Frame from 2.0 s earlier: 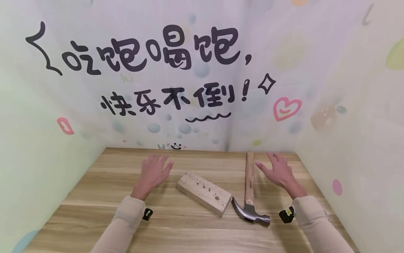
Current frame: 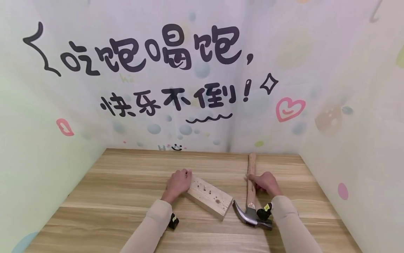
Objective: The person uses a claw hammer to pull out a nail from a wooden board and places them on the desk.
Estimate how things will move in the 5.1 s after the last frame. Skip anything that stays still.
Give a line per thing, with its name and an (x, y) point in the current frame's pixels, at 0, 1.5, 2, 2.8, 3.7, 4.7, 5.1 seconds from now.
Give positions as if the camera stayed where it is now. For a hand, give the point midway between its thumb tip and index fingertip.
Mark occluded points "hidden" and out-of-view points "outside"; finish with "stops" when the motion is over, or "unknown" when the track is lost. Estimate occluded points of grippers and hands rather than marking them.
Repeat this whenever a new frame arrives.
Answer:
claw hammer with wooden handle: (251, 193) (259, 186) (255, 184) (225, 170) (201, 166) (203, 165) (206, 165)
right hand: (251, 180) (253, 166) (250, 168) (217, 166) (187, 163) (190, 160) (193, 160)

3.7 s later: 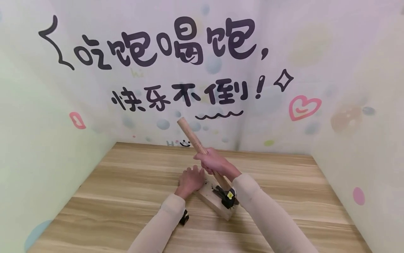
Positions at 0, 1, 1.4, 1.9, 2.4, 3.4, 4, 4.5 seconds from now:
claw hammer with wooden handle: (210, 164) (213, 163) (215, 163) (220, 165) (230, 167) (242, 170) (252, 159) (252, 158)
small metal nail: (217, 189) (217, 189) (217, 189) (217, 189) (218, 188) (223, 188) (227, 184) (226, 184)
left hand: (199, 170) (199, 171) (200, 170) (200, 170) (200, 169) (200, 168) (196, 169) (205, 177)
right hand: (196, 160) (199, 157) (202, 157) (207, 159) (219, 163) (232, 166) (241, 156) (241, 154)

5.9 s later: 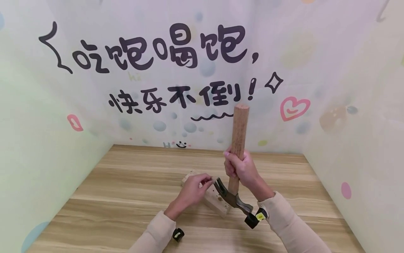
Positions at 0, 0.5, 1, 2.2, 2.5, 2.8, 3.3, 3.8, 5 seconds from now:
claw hammer with wooden handle: (237, 160) (231, 163) (229, 163) (227, 165) (227, 165) (227, 166) (227, 165) (225, 164) (202, 161)
small metal nail: (212, 182) (194, 179) (180, 182) (169, 189) (169, 189) (169, 189) hidden hidden hidden
left hand: (213, 182) (195, 180) (179, 185) (168, 188) (169, 188) (168, 189) (169, 185) (184, 173) (194, 170)
right hand: (226, 157) (220, 159) (219, 160) (216, 162) (216, 162) (216, 163) (216, 163) (214, 163) (189, 158)

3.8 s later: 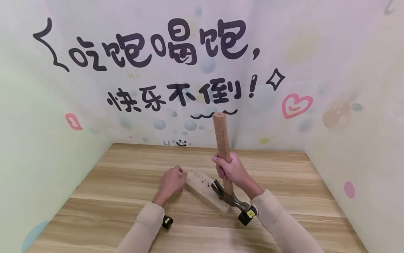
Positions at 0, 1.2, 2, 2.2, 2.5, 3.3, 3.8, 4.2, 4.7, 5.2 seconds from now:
claw hammer with wooden handle: (225, 164) (202, 160) (200, 156) (201, 156) (201, 157) (204, 156) (210, 157) (222, 160) (231, 164) (234, 164)
left hand: (184, 172) (194, 169) stops
right hand: (214, 162) (189, 158) (187, 153) (188, 153) (188, 153) (192, 153) (199, 156) (212, 159) (222, 160) (226, 159)

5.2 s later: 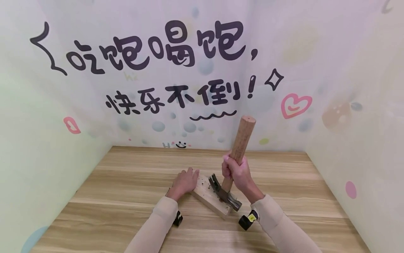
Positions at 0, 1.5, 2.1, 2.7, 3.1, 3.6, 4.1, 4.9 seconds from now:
claw hammer with wooden handle: (234, 166) (244, 159) (244, 161) (242, 165) (241, 165) (236, 168) (232, 168) (230, 169)
small metal nail: (211, 183) (218, 183) (218, 185) (214, 188) (213, 188) (208, 184) (187, 180) (168, 182)
left hand: (194, 170) (204, 174) (216, 186) (216, 194) (215, 193) (207, 187) (187, 182) (169, 185)
right hand: (226, 161) (236, 155) (236, 158) (234, 161) (232, 162) (227, 162) (223, 165) (220, 167)

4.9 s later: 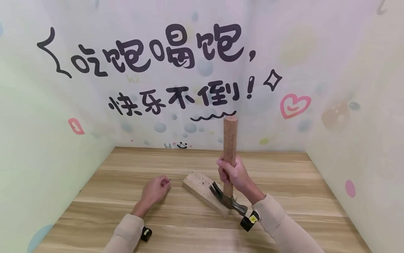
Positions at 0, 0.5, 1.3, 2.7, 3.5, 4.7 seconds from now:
claw hammer with wooden handle: (229, 167) (228, 169) (228, 169) (228, 169) (227, 168) (209, 162)
small metal nail: (169, 182) (167, 187) (167, 189) (167, 189) hidden (164, 190)
left hand: (170, 184) (167, 189) (167, 189) (165, 189) (186, 172) (195, 170)
right hand: (219, 166) (218, 169) (217, 168) (217, 168) (217, 168) (197, 160)

